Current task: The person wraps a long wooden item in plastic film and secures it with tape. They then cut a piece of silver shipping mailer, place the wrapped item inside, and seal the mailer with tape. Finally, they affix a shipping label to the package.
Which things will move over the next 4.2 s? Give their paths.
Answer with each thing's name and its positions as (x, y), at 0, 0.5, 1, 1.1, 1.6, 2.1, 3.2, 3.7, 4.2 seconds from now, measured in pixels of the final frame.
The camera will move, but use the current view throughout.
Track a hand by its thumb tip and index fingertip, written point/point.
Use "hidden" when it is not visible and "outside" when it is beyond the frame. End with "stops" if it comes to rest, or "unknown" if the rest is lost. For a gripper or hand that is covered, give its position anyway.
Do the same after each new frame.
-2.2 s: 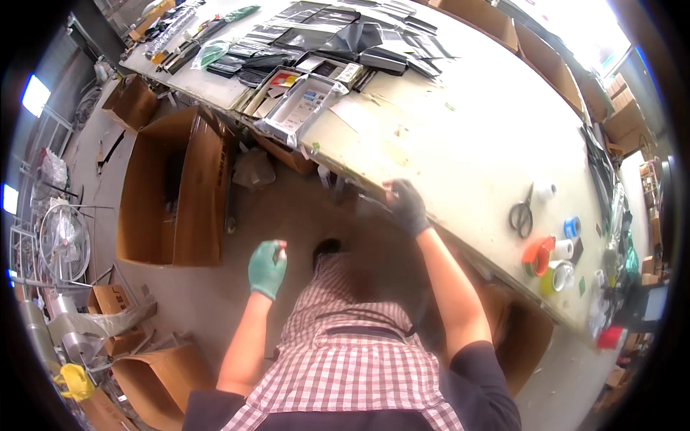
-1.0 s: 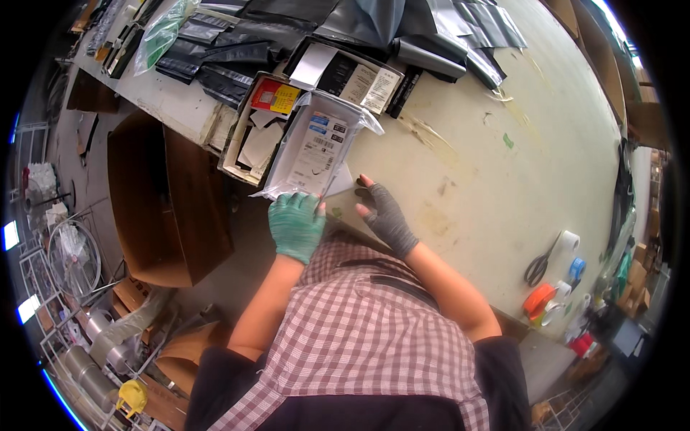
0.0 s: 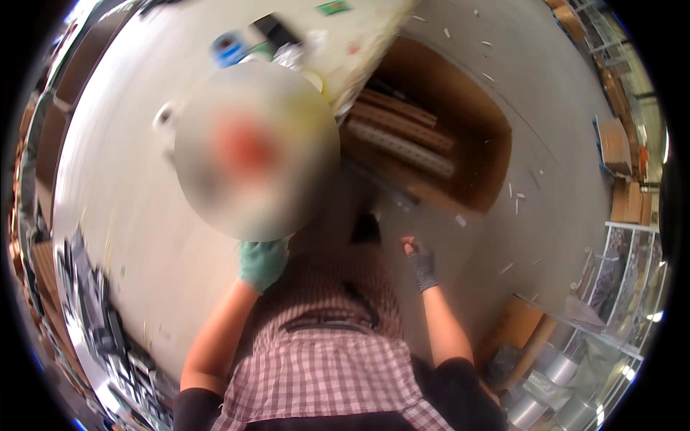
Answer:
long wooden slat bundle: (401, 125) (401, 125) (401, 125) (401, 125) (408, 144) (433, 129) (238, 235) (233, 238) (233, 238)
white dispenser with yellow tape: (305, 95) (305, 95) (305, 95) (305, 95) (305, 95) (305, 95) (321, 97) (316, 316) (336, 295)
left hand: (284, 240)/(286, 230) (308, 177)/(320, 170) (306, 184)/(318, 176) (305, 182)/(317, 175) (317, 178)/(324, 174) (360, 211)/(382, 206) (267, 259)/(258, 215) (296, 272)/(306, 271) (311, 239)/(312, 179)
right hand: (405, 246)/(401, 242) (415, 131)/(413, 129) (418, 119)/(417, 110) (423, 119)/(423, 109) (427, 160)/(423, 164) (424, 232)/(443, 191) (304, 116)/(315, 103) (323, 369)/(318, 336) (338, 321)/(329, 307)

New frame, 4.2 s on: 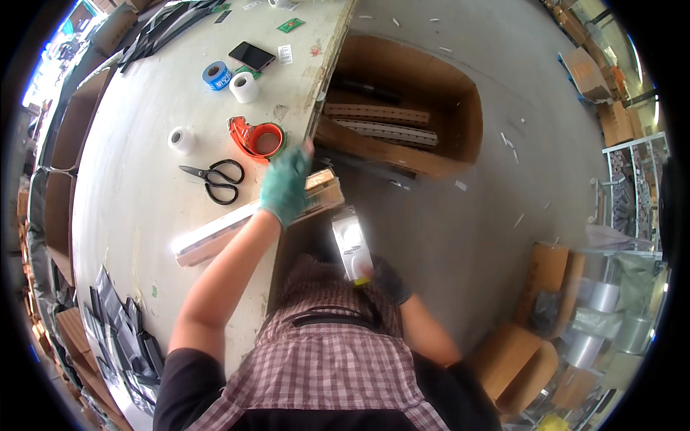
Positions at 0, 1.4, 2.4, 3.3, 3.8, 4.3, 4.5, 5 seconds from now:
long wooden slat bundle: (257, 218) (251, 215) (222, 232) (253, 270) (247, 248) stops
white dispenser with yellow tape: (353, 247) (381, 270) (310, 288) (338, 177) (368, 234) (350, 294) (359, 307) (337, 276)
left hand: (318, 201)/(305, 149) (313, 208)/(301, 175) (287, 246)/(300, 257) (306, 289)/(309, 259) (304, 217)/(323, 218) (331, 222)/(331, 229) (319, 191)/(311, 192) (307, 243)/(294, 195)
right hand: (360, 265)/(350, 261) (365, 265)/(383, 265) (331, 318)/(327, 291) (374, 155)/(341, 160) (424, 278)/(369, 234) (395, 357)/(355, 318) (422, 350)/(364, 325) (356, 267)/(343, 263)

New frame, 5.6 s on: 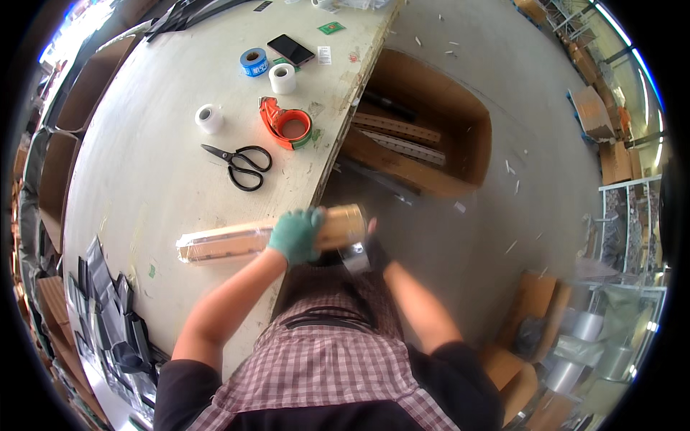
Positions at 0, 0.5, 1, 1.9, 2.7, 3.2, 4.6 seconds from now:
long wooden slat bundle: (270, 236) (263, 224) (257, 220) (191, 252) hidden hidden hidden
white dispenser with yellow tape: (355, 256) (361, 254) (375, 129) (324, 76) hidden hidden hidden
black scissors: (240, 164) (240, 164) (240, 164) (246, 148) (478, 396) (535, 383) (571, 356)
left hand: (314, 249)/(318, 213) (310, 227)/(307, 190) (352, 197)/(349, 180) (311, 269)/(279, 257) (613, 364)/(615, 370) unknown
right hand: (385, 218)/(353, 224) (373, 249)/(358, 258) (366, 146)/(382, 122) (264, 156)/(243, 143) (482, 394)/(477, 399) (538, 378)/(535, 380) (574, 350)/(568, 356)

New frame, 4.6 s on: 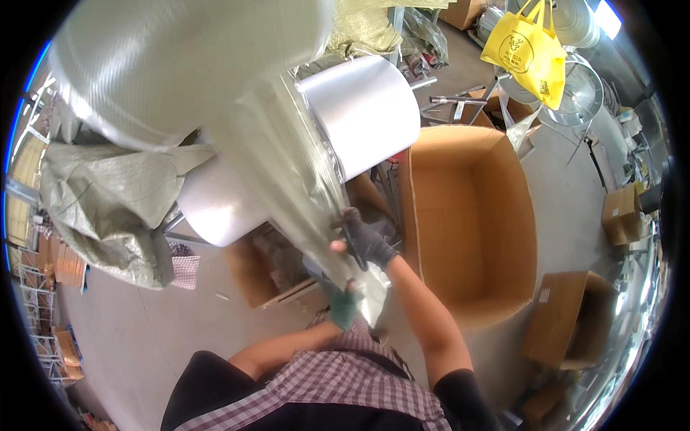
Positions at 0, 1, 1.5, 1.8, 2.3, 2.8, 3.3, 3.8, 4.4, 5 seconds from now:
black scissors: (351, 235) (461, 380) (424, 328) (397, 289) (409, 279) (381, 282) (397, 271) (384, 254) (401, 299) hidden
silver-green mailer sleeve: (318, 215) (476, 347) (500, 321) (495, 329) (475, 330) (469, 338) (464, 342) (467, 351) (383, 334) outside
left hand: (355, 281)/(360, 285) (360, 210)/(366, 202) (403, 233)/(419, 222) (406, 234)/(417, 223) (379, 209)/(384, 202) (376, 219)/(375, 217) (377, 246)/(381, 232) (372, 271)/(416, 234) (367, 294)/(371, 286) (454, 404)/(468, 387)
right hand: (333, 251)/(346, 216) (454, 375)/(463, 371) (427, 342)/(408, 329) (392, 300)/(382, 294) (405, 286)/(383, 286) (383, 279)/(357, 281) (392, 281)/(377, 279) (366, 276)/(365, 258) (389, 303)/(404, 288) (451, 420)/(446, 407)

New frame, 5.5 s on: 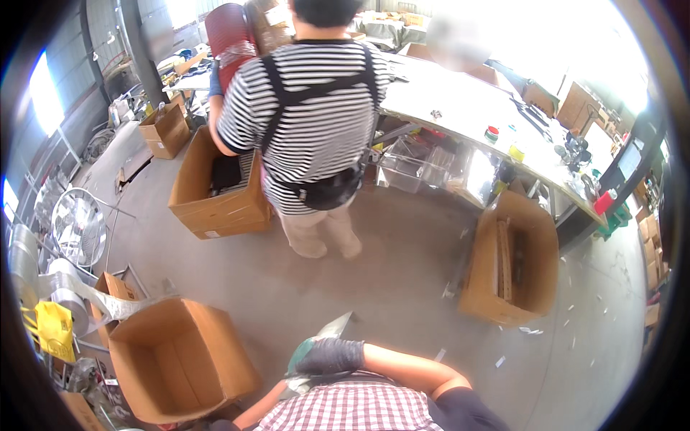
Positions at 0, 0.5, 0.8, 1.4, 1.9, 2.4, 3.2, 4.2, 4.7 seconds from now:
long wooden slat bundle: (437, 111) (437, 111) (437, 111) (437, 111) (437, 111) (436, 111) (437, 118) (436, 126) (430, 119)
black scissors: hidden (414, 215) (478, 171) (468, 132) (463, 126) stops
silver-green mailer sleeve: (329, 336) (402, 232) (419, 148) (409, 80) (415, 89) (416, 102) (414, 97) (421, 94) (422, 95)
left hand: (325, 360)/(325, 347) (397, 233)/(399, 235) (409, 160)/(407, 162) (404, 69)/(402, 72) (409, 74)/(403, 66) (411, 132)/(415, 126) (409, 128)/(415, 123) (413, 118)/(414, 118) (418, 118)/(418, 119)
right hand: (311, 373)/(303, 371) (421, 217)/(418, 224) (479, 179)/(481, 168) (468, 137)/(470, 130) (424, 110)/(428, 113) (431, 106)/(432, 104) (437, 119)/(445, 118) (449, 133)/(446, 139) (444, 125)/(442, 131)

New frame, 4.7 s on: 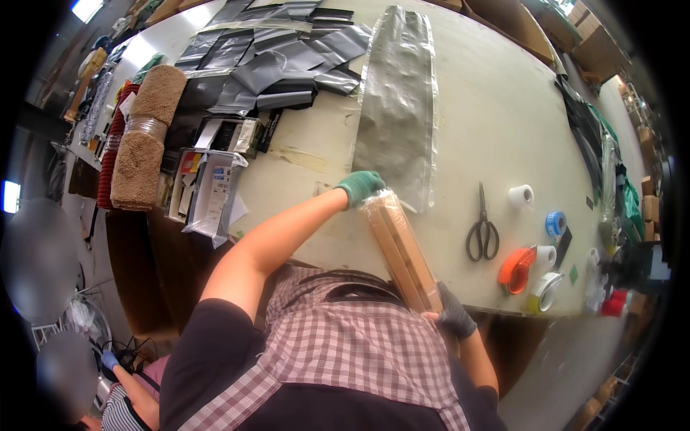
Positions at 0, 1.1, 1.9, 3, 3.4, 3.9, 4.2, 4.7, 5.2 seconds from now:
long wooden slat bundle: (403, 254) (407, 207) (385, 210) hidden hidden hidden hidden hidden hidden
silver-green mailer sleeve: (398, 110) (429, 70) (412, 74) (415, 130) (395, 177) (418, 181) (430, 187) (419, 153) (414, 151)
left hand: (383, 193)/(383, 192) (397, 167)/(397, 165) (370, 174)/(367, 174) (379, 213)/(386, 207) (340, 238)/(350, 230) (378, 185)/(396, 191) (373, 93)/(398, 95) (396, 206)/(389, 211) (386, 220)/(384, 220)
right hand: (424, 317)/(427, 278) (419, 197)/(405, 203) (415, 166)/(419, 172) (400, 234)/(396, 232) (427, 276)/(415, 251) (421, 271)/(432, 237) (430, 321)/(449, 285) (415, 221)/(426, 220) (414, 240)/(415, 241)

